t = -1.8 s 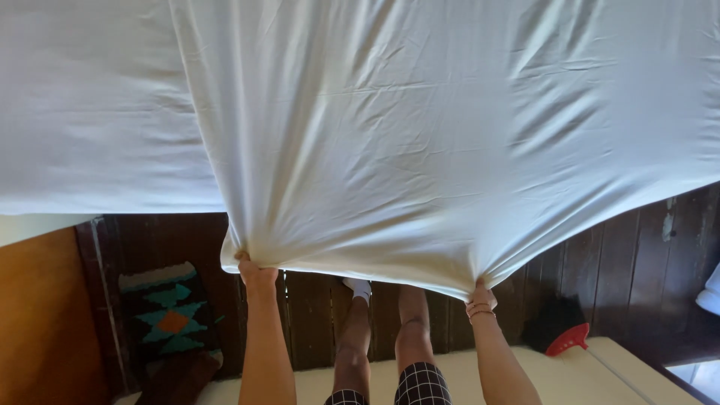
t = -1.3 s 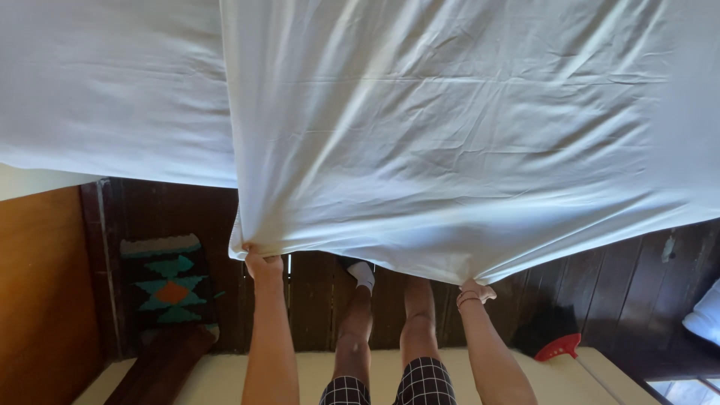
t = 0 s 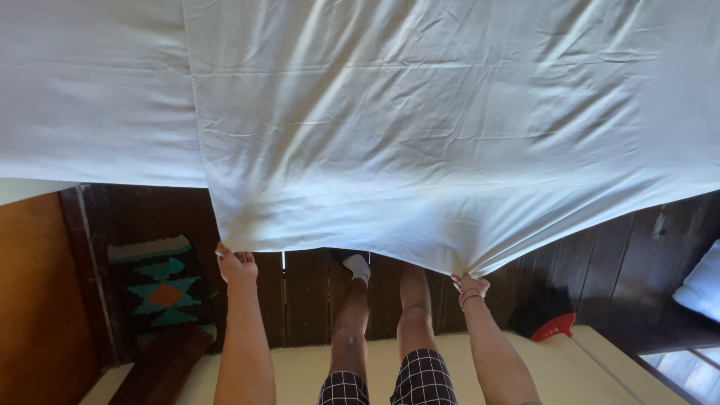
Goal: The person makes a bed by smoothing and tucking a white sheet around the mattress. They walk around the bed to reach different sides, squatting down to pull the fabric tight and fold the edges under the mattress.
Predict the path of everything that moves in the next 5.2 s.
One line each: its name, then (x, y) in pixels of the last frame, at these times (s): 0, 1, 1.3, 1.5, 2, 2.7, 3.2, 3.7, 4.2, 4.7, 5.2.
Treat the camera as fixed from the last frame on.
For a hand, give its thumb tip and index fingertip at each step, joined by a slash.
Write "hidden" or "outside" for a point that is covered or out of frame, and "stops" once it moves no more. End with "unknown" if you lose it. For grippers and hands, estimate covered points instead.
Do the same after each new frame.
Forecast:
white flat bed sheet: (439, 113) outside stops
left hand: (216, 245)/(220, 245) (409, 259)/(410, 257) (526, 243)/(520, 244) (591, 240)/(574, 233) (621, 194)/(611, 184) outside outside outside outside outside outside
right hand: (464, 274)/(479, 280) (534, 286)/(530, 283) (629, 342)/(618, 336) (634, 364)/(623, 358) (660, 331)/(649, 327) outside outside outside outside outside outside

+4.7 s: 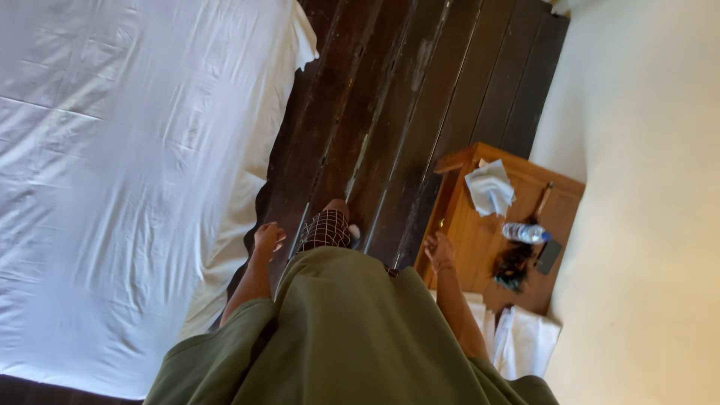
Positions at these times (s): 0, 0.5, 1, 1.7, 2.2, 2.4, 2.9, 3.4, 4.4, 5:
left hand: (277, 222)/(275, 223) (322, 126)/(319, 131) (350, 19)/(347, 27) outside outside outside outside outside outside outside
right hand: (438, 232)/(437, 233) (464, 143)/(461, 145) (491, 58)/(488, 59) outside outside outside outside outside outside outside

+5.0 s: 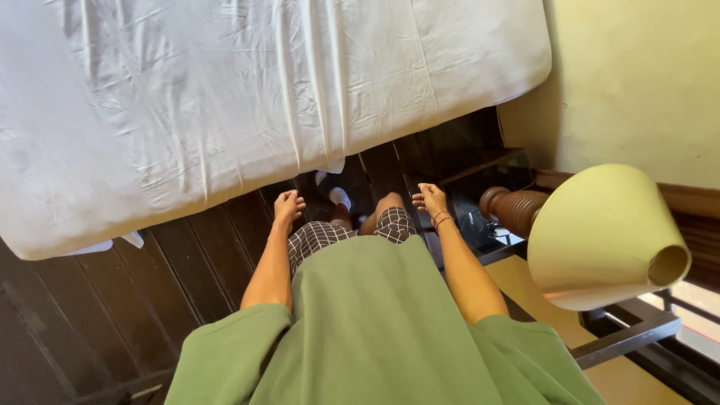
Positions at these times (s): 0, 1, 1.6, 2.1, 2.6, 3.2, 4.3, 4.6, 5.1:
white flat bed sheet: (197, 96) (313, 123) (328, 117) (319, 116) (219, 2) stops
left hand: (296, 192)/(295, 192) (390, 166)/(390, 165) (371, 173)/(370, 172) (386, 171)/(385, 170) (379, 176)/(378, 175) (318, 259)/(320, 257) (157, 394)/(162, 389) outside/(115, 402) outside
right hand: (420, 186)/(418, 185) (426, 108)/(437, 97) (462, 103)/(460, 108) (462, 111)/(464, 112) (429, 136)/(429, 138) (352, 143)/(355, 136) (131, 262)/(136, 255) outside (36, 294)/(48, 288)

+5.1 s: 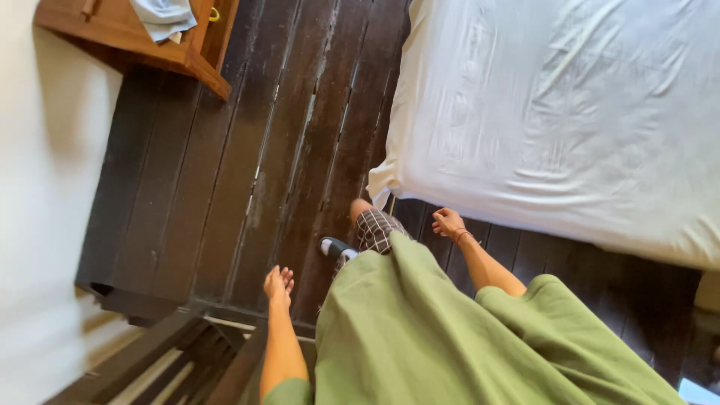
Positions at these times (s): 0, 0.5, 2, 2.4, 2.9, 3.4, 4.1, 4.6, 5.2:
white flat bed sheet: (562, 113) (562, 113) (562, 113) (562, 113) (562, 113) (562, 113) outside outside outside
left hand: (278, 265)/(278, 265) (231, 160)/(232, 164) outside outside outside outside outside outside outside
right hand: (432, 215)/(433, 215) (378, 170)/(380, 173) outside outside outside outside outside outside outside

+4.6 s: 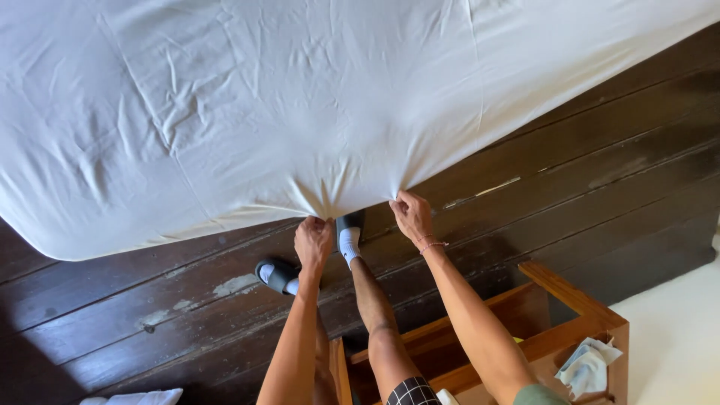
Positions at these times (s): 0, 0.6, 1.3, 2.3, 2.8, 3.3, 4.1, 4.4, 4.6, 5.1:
white flat bed sheet: (292, 96) (300, 84) (299, 110) (358, 88) (361, 63) (343, 55) (264, 56) stops
left hand: (331, 220)/(327, 228) (327, 230)/(323, 234) (331, 253)/(324, 262) (348, 230)/(376, 215) (286, 234)/(299, 213) (268, 238)/(281, 239) (284, 273)/(281, 272) (273, 304)/(276, 296) (243, 335)/(248, 325) outside
right hand: (392, 202)/(398, 209) (395, 217)/(399, 222) (394, 187)/(387, 193) (490, 208)/(476, 199) (476, 201)/(466, 193) (464, 204)/(455, 217) (417, 257)/(416, 254) (380, 262)/(378, 261) (342, 291)/(341, 290) (211, 363)/(214, 364)

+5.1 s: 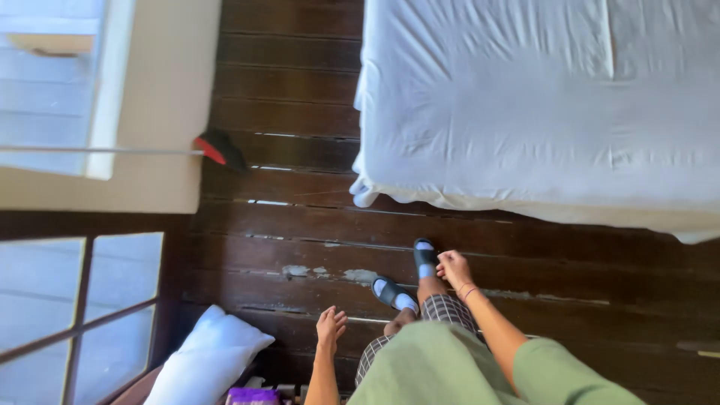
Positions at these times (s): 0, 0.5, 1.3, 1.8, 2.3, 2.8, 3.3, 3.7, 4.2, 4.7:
white flat bed sheet: (540, 101) (540, 101) (540, 101) (540, 101) (540, 101) (540, 101) (540, 101) (540, 101) (540, 101) (413, 39)
left hand: (333, 309)/(337, 305) (275, 272)/(279, 270) (190, 174)/(196, 179) (183, 63)/(190, 71) outside outside outside outside outside/(373, 23) (373, 5)/(378, 15)
right hand: (441, 255)/(440, 258) (435, 252)/(436, 252) (333, 152)/(338, 156) (302, 143)/(305, 148) (322, 54)/(329, 61) (290, 35)/(292, 39) (240, 42)/(240, 48) (315, 68)/(314, 71) (361, 135)/(359, 139) (338, 139)/(348, 140)

